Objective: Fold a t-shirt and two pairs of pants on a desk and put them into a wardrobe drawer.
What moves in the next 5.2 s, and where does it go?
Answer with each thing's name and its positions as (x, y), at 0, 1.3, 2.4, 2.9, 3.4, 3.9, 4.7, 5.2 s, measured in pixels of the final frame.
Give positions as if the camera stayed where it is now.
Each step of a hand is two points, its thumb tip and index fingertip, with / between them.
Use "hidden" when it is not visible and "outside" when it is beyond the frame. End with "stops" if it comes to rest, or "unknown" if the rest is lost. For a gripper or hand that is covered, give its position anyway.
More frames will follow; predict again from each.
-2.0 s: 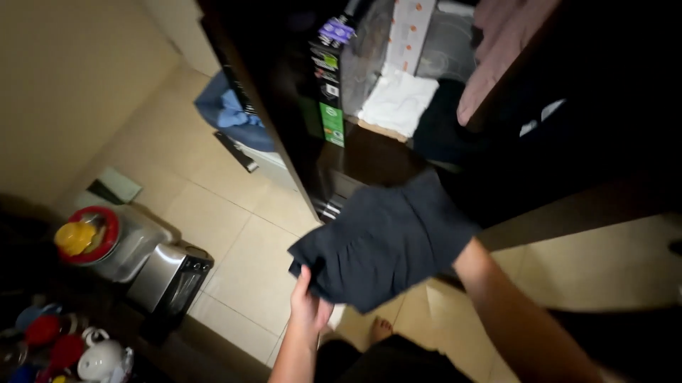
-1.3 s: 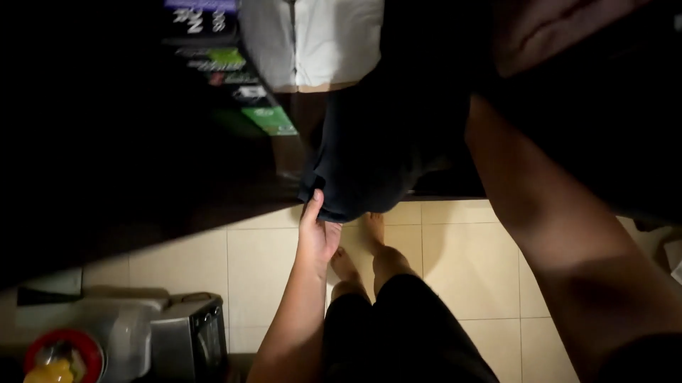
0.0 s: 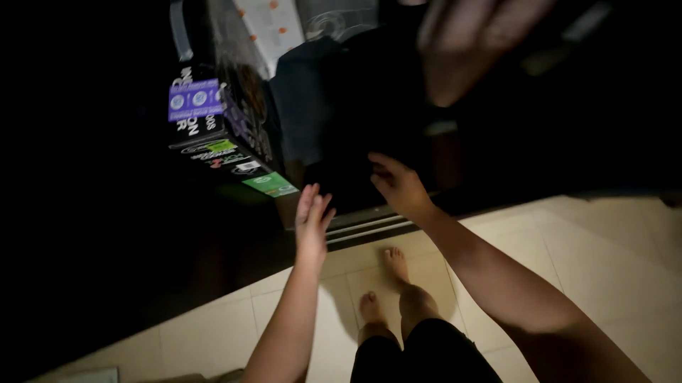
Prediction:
left hand: (317, 200)/(311, 187) outside outside outside outside outside unknown
right hand: (376, 177)/(375, 153) outside outside unknown

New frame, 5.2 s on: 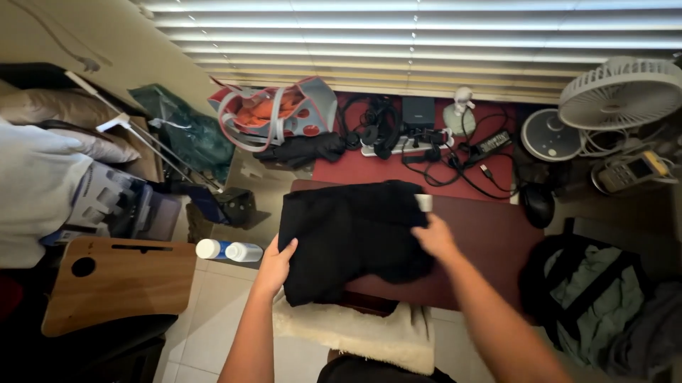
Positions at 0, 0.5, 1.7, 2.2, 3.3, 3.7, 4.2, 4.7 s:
black pants: (354, 236) (387, 247) (382, 257) (382, 257) (369, 250) (384, 258) (366, 284) (401, 261)
left hand: (295, 240)/(295, 229) (301, 237)/(292, 223) (323, 279)/(308, 238) (307, 284)/(299, 254) (256, 233)/(250, 237) (249, 239)/(254, 253) (192, 258)/(209, 241) (234, 200)/(253, 205)
right hand: (417, 228)/(423, 215) (466, 245)/(482, 230) (394, 285)/(408, 260) (402, 281)/(427, 255) (477, 319)/(475, 281) (503, 318)/(487, 281) (541, 295)/(529, 274) (574, 217)/(580, 199)

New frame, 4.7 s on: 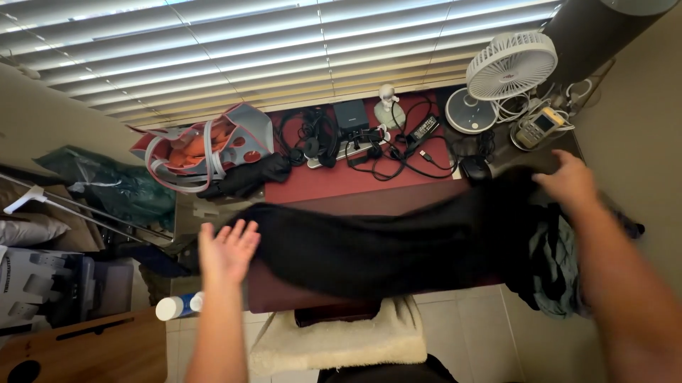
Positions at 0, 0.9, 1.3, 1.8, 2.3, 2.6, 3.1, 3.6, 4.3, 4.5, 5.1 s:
black pants: (389, 250) (391, 237) (384, 233) (384, 219) (412, 216) (412, 198) (412, 198) (428, 204) (426, 208) (433, 214) (472, 239)
left hand: (210, 223)/(231, 223) (268, 212)/(261, 197) (246, 209)/(242, 201) (256, 200)/(251, 195) (243, 203)/(230, 193) (306, 229)/(295, 213) (285, 231)/(265, 215) (273, 209)/(269, 201) (295, 220)/(291, 213) (294, 216)/(298, 207) (396, 214)/(388, 202)
right hand: (538, 179)/(541, 161) (539, 205)/(553, 208) (513, 188)/(546, 191) (511, 190)/(510, 187) (582, 173)/(599, 157) (483, 206)/(487, 187) (500, 212)/(509, 194) (420, 247)/(422, 226) (463, 240)/(470, 229) (511, 233)/(515, 226) (405, 249)/(417, 224)

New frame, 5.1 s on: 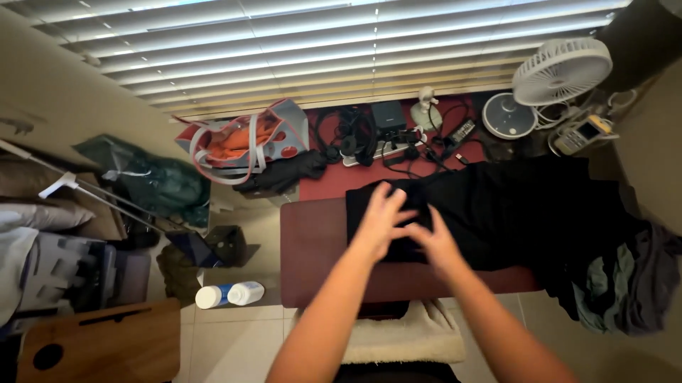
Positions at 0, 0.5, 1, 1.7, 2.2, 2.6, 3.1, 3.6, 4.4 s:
black pants: (474, 216) (445, 205) (433, 213) (433, 197) (434, 198) (423, 202) (430, 212) (421, 202) (436, 197)
left hand: (400, 196)/(390, 185) (325, 230)/(309, 230) (306, 245)/(298, 249) (311, 242)/(306, 255) (307, 243)/(303, 257) (325, 248)/(303, 251) (315, 242)/(307, 255) (303, 241)/(300, 254) (369, 220)/(365, 224)
right hand: (409, 230)/(420, 206) (409, 228)/(414, 226) (397, 235)/(400, 223) (350, 231)/(345, 209) (369, 206)/(365, 178) (355, 228)/(334, 208) (379, 248)/(382, 244) (401, 206)/(412, 188) (352, 272)/(376, 221)

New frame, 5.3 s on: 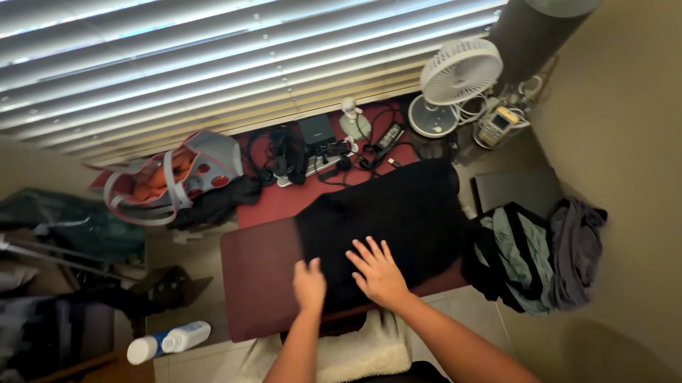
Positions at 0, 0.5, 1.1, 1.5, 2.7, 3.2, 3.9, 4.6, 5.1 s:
black pants: (384, 232) (360, 238) (377, 221) (382, 211) (413, 201) (412, 230) (337, 277) outside outside
left hand: (314, 260)/(306, 264) (300, 274)/(291, 282) (410, 229)/(408, 229) (379, 234)/(366, 226) (418, 247)/(418, 229) (394, 311)/(406, 308) (223, 330)/(267, 279) outside outside
right hand: (359, 274)/(356, 250) (368, 272)/(364, 248) (450, 220)/(420, 215) (400, 241)/(417, 242) (434, 205)/(412, 208) (433, 203)/(408, 207) (391, 241)/(369, 250) outside outside

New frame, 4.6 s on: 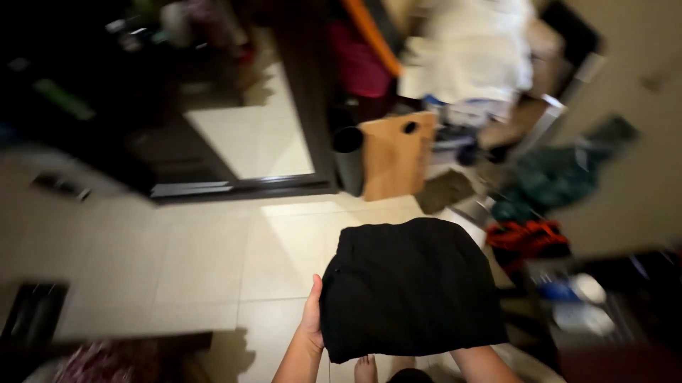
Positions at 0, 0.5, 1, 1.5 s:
black pants: (410, 289) (239, 265) (115, 233) (61, 183)
left hand: (315, 276)/(357, 279) (169, 310)/(187, 291) (60, 282)/(77, 268) outside/(13, 202)
right hand: (470, 283)/(434, 276) (291, 218)/(266, 231) (133, 164)/(109, 187) (106, 125)/(88, 147)

